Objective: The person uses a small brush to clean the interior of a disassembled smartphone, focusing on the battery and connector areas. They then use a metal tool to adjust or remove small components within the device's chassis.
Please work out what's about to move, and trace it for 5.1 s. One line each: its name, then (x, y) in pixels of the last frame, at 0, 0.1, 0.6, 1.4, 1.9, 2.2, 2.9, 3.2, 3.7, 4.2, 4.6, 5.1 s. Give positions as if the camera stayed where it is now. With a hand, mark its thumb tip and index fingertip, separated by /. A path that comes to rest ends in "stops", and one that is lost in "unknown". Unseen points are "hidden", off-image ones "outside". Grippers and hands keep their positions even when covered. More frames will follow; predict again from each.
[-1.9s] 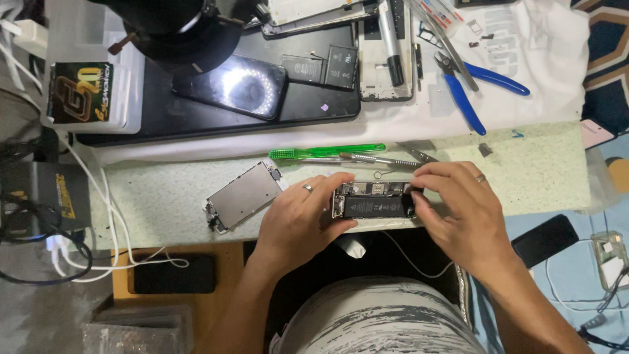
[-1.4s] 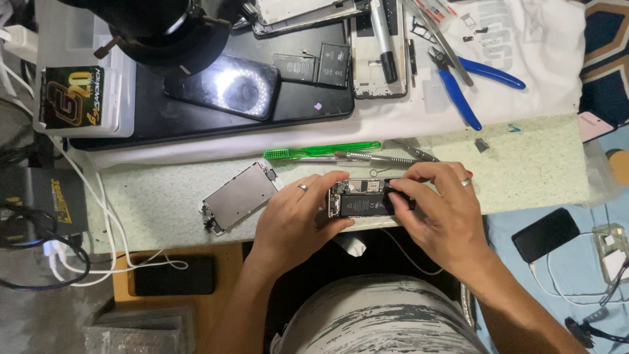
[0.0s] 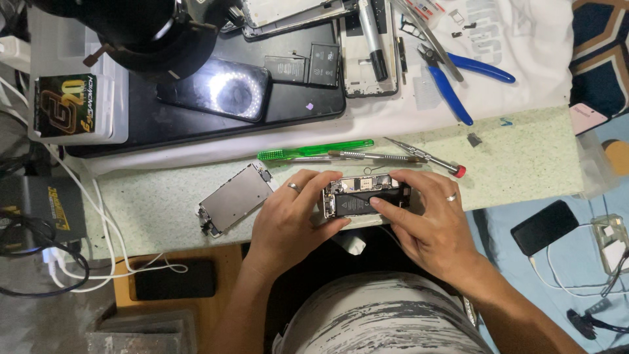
opened smartphone chassis with battery: (367, 197) (367, 197) (361, 198) (351, 199) stops
metal precision tool with ribbed handle: (377, 157) (377, 157) (377, 157) (377, 146) (434, 174) (424, 182) (419, 180) (395, 179) (399, 176) (391, 168) (380, 182) (397, 185)
left hand: (346, 223)/(337, 176) (346, 223)/(337, 177) (340, 226)/(325, 179) (360, 227)/(353, 183) (359, 223)/(353, 199) stops
right hand: (394, 221)/(373, 202) (393, 221)/(373, 202) (411, 189)/(402, 172) (391, 164)/(384, 142) (416, 182)/(420, 166) (401, 187)/(410, 173) (392, 186)/(402, 171) (378, 187)/(384, 173) (379, 188)/(387, 174) (373, 184)/(382, 168) (370, 196)/(375, 180) (382, 197)/(380, 182)

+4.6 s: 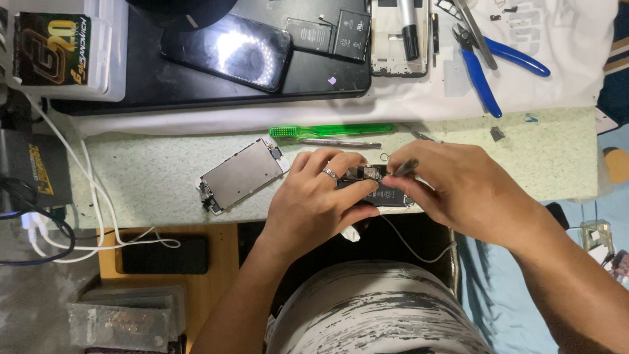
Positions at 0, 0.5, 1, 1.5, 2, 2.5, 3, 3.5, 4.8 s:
metal precision tool with ribbed handle: (401, 171) (421, 177) (420, 154) (417, 154) (404, 151) (400, 156) (413, 198) (460, 186) (429, 161)
right hand: (391, 186)/(399, 169) (406, 189)/(408, 173) (398, 170)/(409, 154) (395, 171)/(407, 156) (387, 169)/(403, 158) (386, 174)/(396, 162) (408, 199)/(392, 184) (432, 191)/(422, 185) (400, 171)/(406, 163)

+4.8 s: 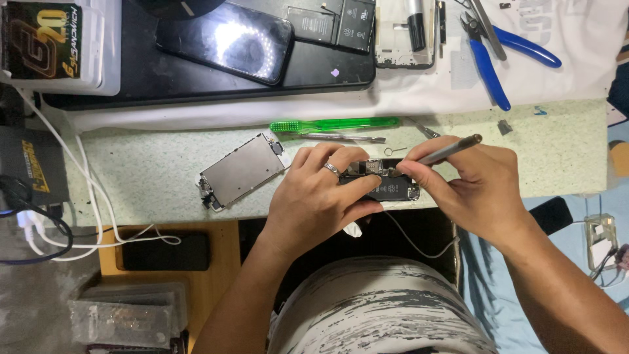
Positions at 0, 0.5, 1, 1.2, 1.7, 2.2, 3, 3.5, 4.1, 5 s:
metal precision tool with ribbed handle: (435, 156) (414, 160) (419, 184) (432, 164) (432, 153) (430, 155) (419, 180) (432, 152) (428, 154) (393, 183)
right hand: (405, 166)/(411, 158) (392, 175)/(406, 162) (407, 193)/(398, 175) (405, 177)/(409, 165) (402, 166)/(411, 156) (401, 168)/(410, 157) (412, 190)/(399, 172) (403, 167)/(411, 156) (400, 170)/(407, 157) (396, 188)/(387, 174)

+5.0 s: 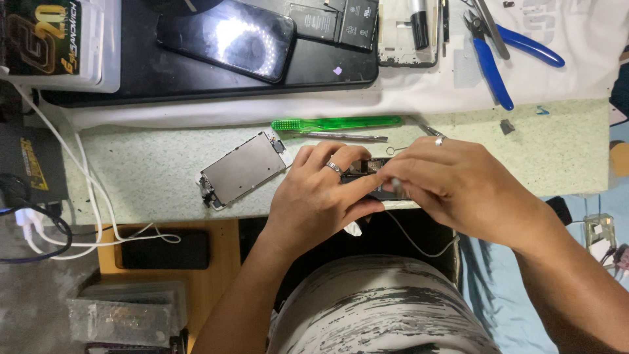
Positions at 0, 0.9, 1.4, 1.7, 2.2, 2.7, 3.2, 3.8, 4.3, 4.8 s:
metal precision tool with ribbed handle: (393, 182) (429, 152) (427, 154) (423, 157) (425, 172) (434, 154) (429, 153) (411, 192) (429, 154) (428, 149)
right hand: (397, 187)/(387, 173) (402, 166)/(409, 154) (401, 166)/(407, 155) (400, 173)/(404, 160) (409, 181)/(400, 166) (405, 166)/(411, 155) (401, 166)/(408, 155) (409, 190)/(387, 176) (405, 168)/(409, 155) (400, 166)/(410, 152)

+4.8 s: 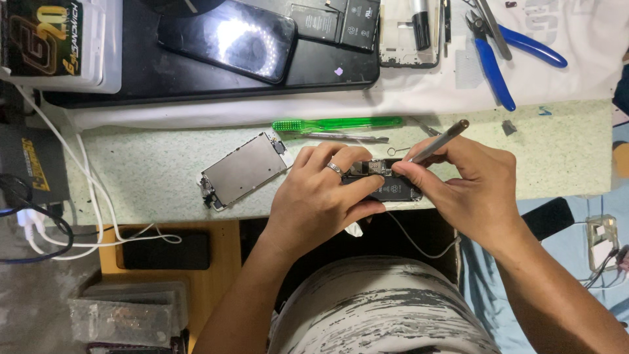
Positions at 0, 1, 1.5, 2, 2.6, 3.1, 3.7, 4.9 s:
metal precision tool with ribbed handle: (429, 149) (431, 170) (429, 153) (419, 160) (438, 155) (430, 151) (400, 183) (430, 154)
right hand: (401, 166)/(411, 152) (408, 183)/(403, 169) (401, 167)/(411, 155) (395, 173)/(405, 160) (409, 173)/(412, 162) (401, 167)/(411, 154) (398, 185)/(391, 171) (399, 168)/(412, 155)

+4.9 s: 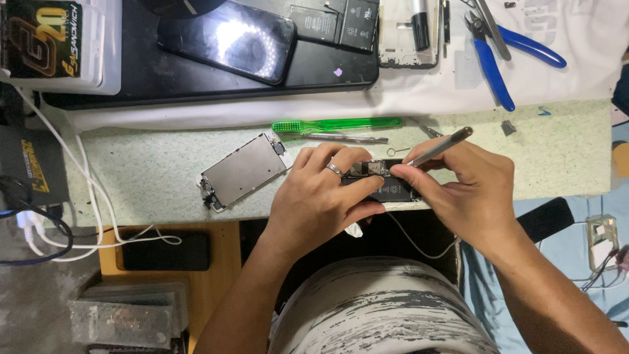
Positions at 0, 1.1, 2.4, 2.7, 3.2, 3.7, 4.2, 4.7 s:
metal precision tool with ribbed handle: (429, 153) (444, 154) (419, 181) (449, 156) (436, 154) (423, 163) (425, 198) (443, 156)
right hand: (398, 168)/(412, 155) (408, 166)/(416, 156) (403, 185)/(397, 167) (410, 170)/(413, 158) (400, 168)/(408, 156) (391, 175)/(406, 165) (411, 200)/(394, 185) (404, 170)/(413, 160)

